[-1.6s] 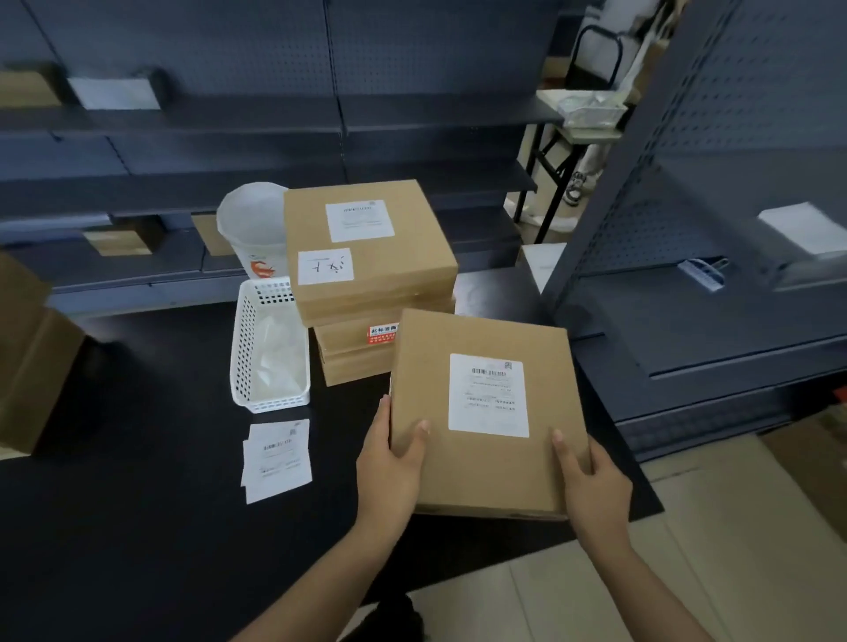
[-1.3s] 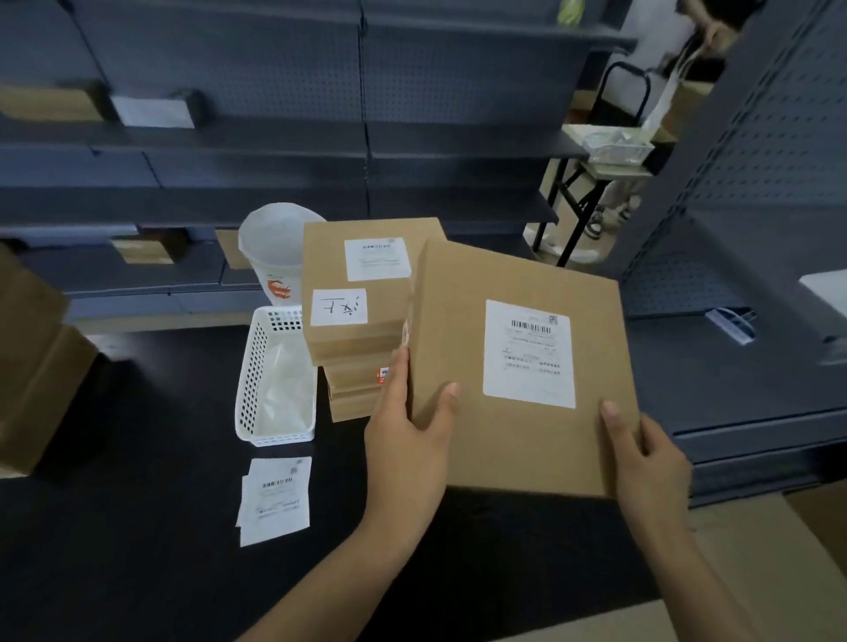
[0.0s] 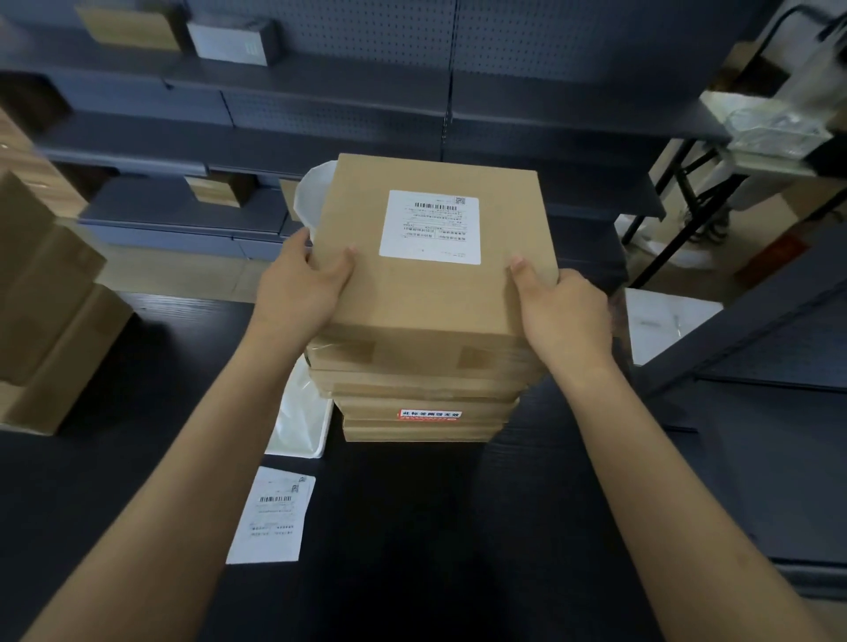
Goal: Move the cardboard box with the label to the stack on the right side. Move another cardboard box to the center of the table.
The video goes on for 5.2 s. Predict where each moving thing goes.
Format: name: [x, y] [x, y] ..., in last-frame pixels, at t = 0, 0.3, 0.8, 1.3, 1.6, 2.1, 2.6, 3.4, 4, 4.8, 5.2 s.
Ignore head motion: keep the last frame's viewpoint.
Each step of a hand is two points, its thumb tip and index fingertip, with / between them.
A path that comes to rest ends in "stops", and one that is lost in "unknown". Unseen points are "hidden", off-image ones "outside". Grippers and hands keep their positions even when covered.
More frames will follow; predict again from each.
cardboard box with printed shipping label: [433, 258] [432, 260] [451, 248] stops
cardboard box with handwritten sticker: [20, 232] [20, 232] [20, 232] [20, 232] [20, 232] [20, 232] [20, 232] [11, 259] [83, 310] [127, 498] [129, 511]
left hand: [353, 240]/[321, 228] [335, 260]/[310, 233] [96, 420]/[103, 387] outside outside outside outside outside outside outside outside
right hand: [523, 247]/[541, 274] [514, 259]/[547, 229] [166, 451]/[178, 425] outside outside outside outside outside outside/[16, 365] [106, 565]/[142, 557] [116, 583]/[161, 568]

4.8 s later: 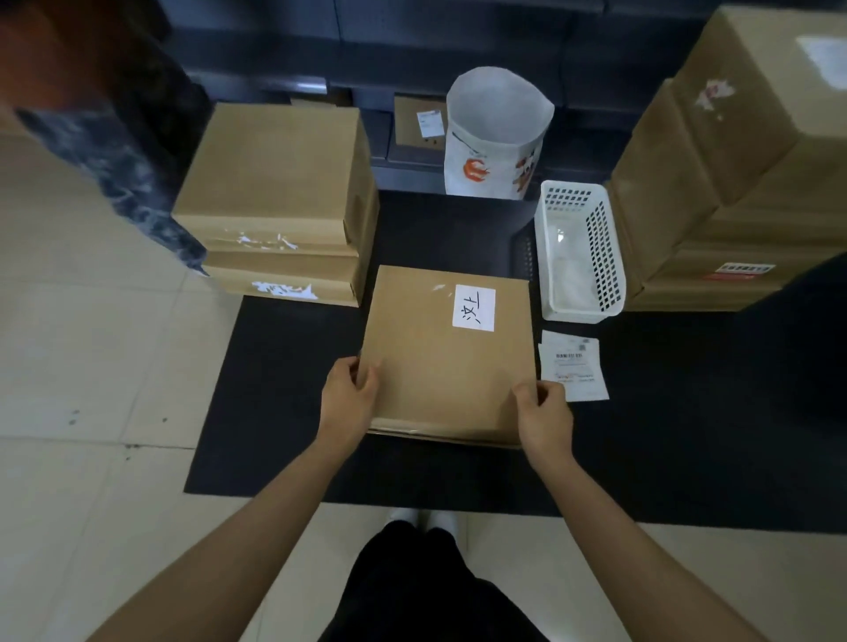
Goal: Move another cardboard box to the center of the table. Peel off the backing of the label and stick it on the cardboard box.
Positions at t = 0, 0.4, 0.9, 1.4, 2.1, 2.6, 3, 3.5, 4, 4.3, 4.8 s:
cardboard box with handwritten sticker: [449, 355] [448, 365] stops
printed shipping label: [574, 368] [574, 368] [574, 368] [574, 368] [574, 368] [578, 367] [582, 366] [601, 359] [585, 301] [534, 285] [464, 265]
left hand: [375, 360]/[362, 358] [380, 381]/[365, 376] [382, 387]/[366, 383] [396, 371]/[389, 343] [559, 353]/[555, 336] [567, 346]/[564, 330] [570, 348]/[565, 332] [587, 345]/[579, 333] [597, 302]/[596, 287] [549, 280]/[544, 274] [470, 288]/[474, 277]
right hand: [522, 381]/[531, 380] [513, 400]/[529, 395] [513, 401]/[530, 395] [525, 391]/[535, 396] [610, 402]/[620, 401] [602, 395]/[604, 407] [592, 396]/[598, 405] [608, 378]/[602, 385] [600, 289]/[588, 297] [547, 276]/[536, 283] [495, 275]/[476, 283]

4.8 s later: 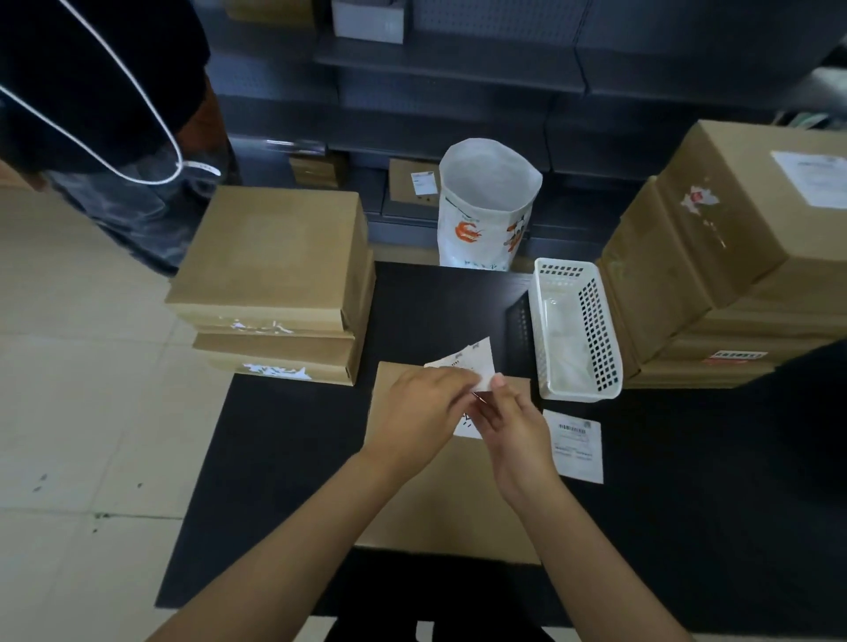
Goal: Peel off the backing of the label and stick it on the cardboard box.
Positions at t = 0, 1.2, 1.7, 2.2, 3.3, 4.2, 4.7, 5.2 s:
printed shipping label: [466, 367] [622, 409] [619, 399] [532, 363] [393, 356] [412, 362] [422, 365] [421, 372]
left hand: [472, 393]/[475, 378] [609, 416]/[614, 407] [599, 404]/[605, 397] [511, 373]/[526, 362] [372, 369]/[381, 358] [393, 373]/[401, 367] [401, 374]/[409, 367] [406, 368]/[407, 369]
right hand: [496, 377]/[478, 384] [616, 471]/[609, 481] [636, 437]/[617, 450] [549, 366]/[537, 372] [385, 364]/[375, 372] [412, 367]/[398, 376] [423, 367]/[406, 377] [421, 373]/[412, 375]

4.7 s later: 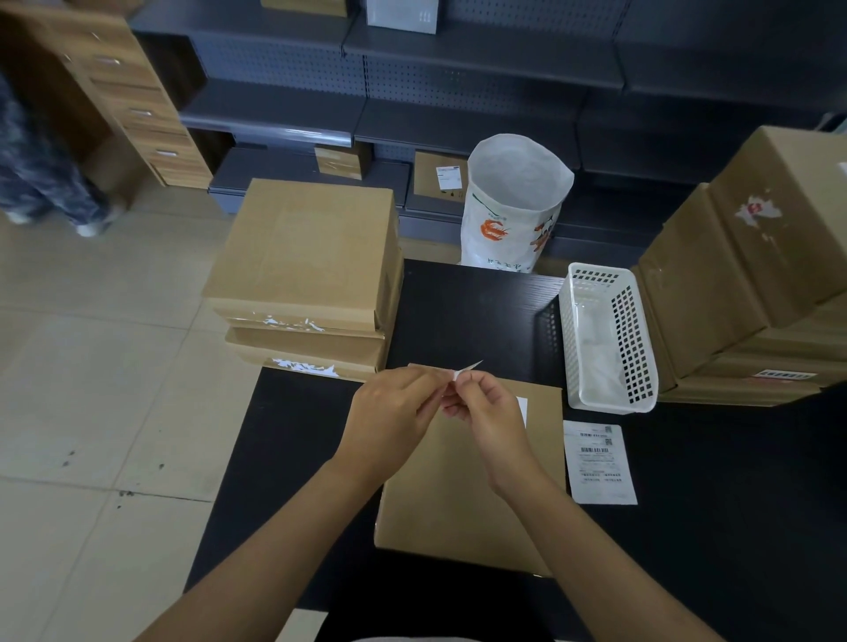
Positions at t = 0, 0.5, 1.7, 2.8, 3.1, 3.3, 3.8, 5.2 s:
printed shipping label: [459, 373] [459, 381] [452, 358] [468, 372] [463, 380] [420, 364] [441, 369] [569, 350]
white label backing paper: hidden hidden hidden hidden hidden hidden [486, 373] [607, 338]
left hand: [440, 383]/[447, 375] [444, 376]/[444, 376] [444, 376]/[449, 366] [453, 384]/[458, 382] [417, 368]/[421, 369] [381, 350]/[386, 353] [400, 348]/[401, 352] [545, 348]/[549, 351]
right hand: [459, 375]/[441, 384] [459, 382]/[450, 383] [464, 374]/[456, 375] [460, 386]/[460, 394] [499, 404]/[497, 395] [520, 410]/[510, 402] [477, 391]/[469, 390] [621, 352]/[620, 336]

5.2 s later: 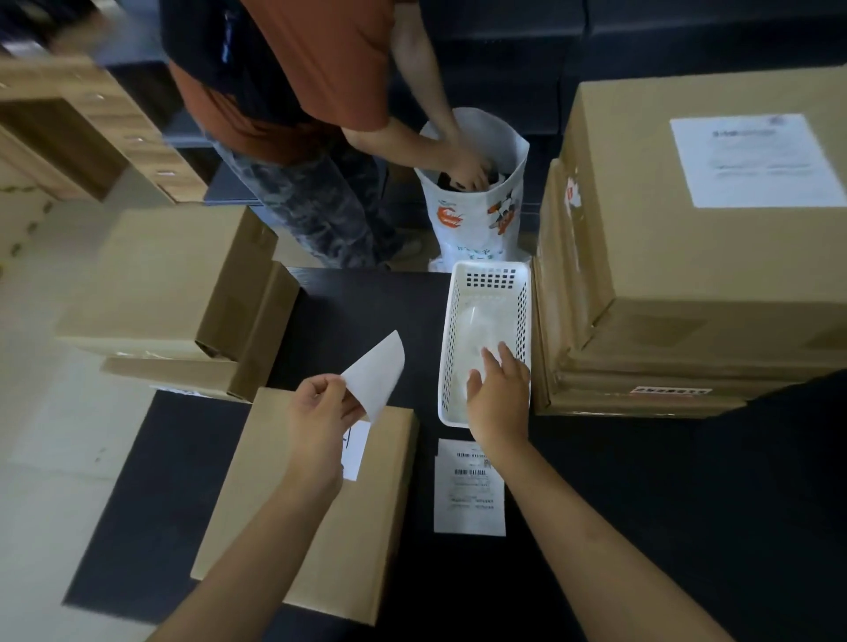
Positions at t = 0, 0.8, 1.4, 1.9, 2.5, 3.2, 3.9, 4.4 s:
printed shipping label: [373, 376] [283, 391] [259, 456] [272, 501] [268, 511] [271, 514] [278, 515] [283, 512]
white label backing paper: [484, 347] [485, 365] stops
left hand: [338, 377]/[345, 379] [285, 425]/[288, 413] [222, 448]/[221, 461] [239, 491]/[234, 501] [238, 502]/[228, 515] [245, 505]/[226, 516] [245, 514]/[256, 483] [258, 523]/[273, 476]
right hand: [477, 367]/[488, 346] [312, 380]/[316, 383] [282, 452]/[279, 451] [295, 493]/[299, 507] [290, 502]/[294, 525] [299, 504]/[303, 525] [300, 512]/[310, 505] [271, 521]/[312, 475]

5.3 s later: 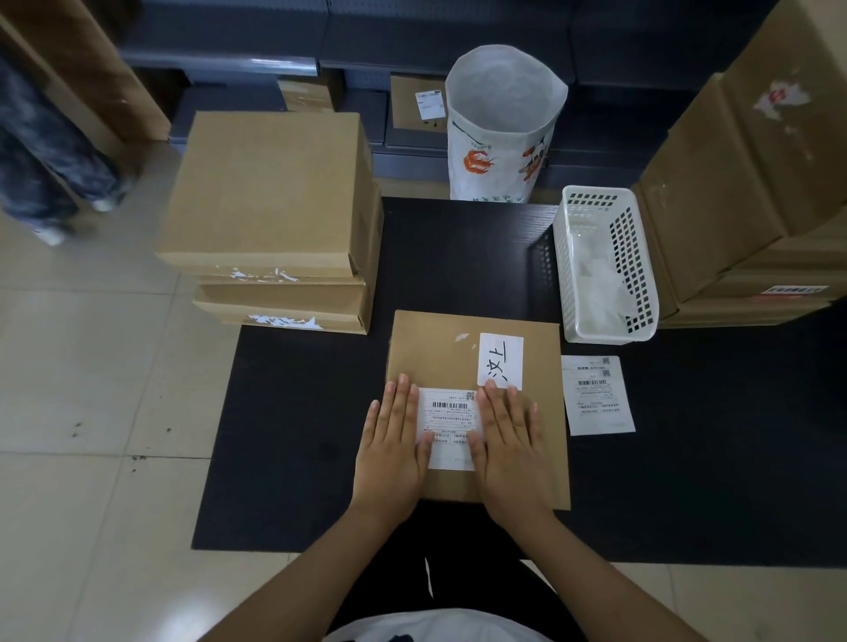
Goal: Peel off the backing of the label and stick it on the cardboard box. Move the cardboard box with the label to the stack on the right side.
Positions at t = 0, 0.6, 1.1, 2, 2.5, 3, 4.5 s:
cardboard box with handwritten sticker: [476, 408] [476, 408] [476, 408] [476, 408] [478, 406] [477, 373] outside
printed shipping label: [447, 429] [447, 425] [449, 428] [449, 428] [449, 427] [445, 387] outside
left hand: [426, 427]/[405, 387] [450, 472]/[436, 418] [444, 451]/[401, 413] [434, 482]/[396, 444] [410, 448]/[376, 420] [394, 416]/[383, 394] outside
right hand: [473, 429]/[486, 391] [446, 458]/[454, 415] [454, 458]/[491, 412] [460, 499]/[499, 446] [544, 456]/[576, 444] [566, 421]/[590, 409] outside

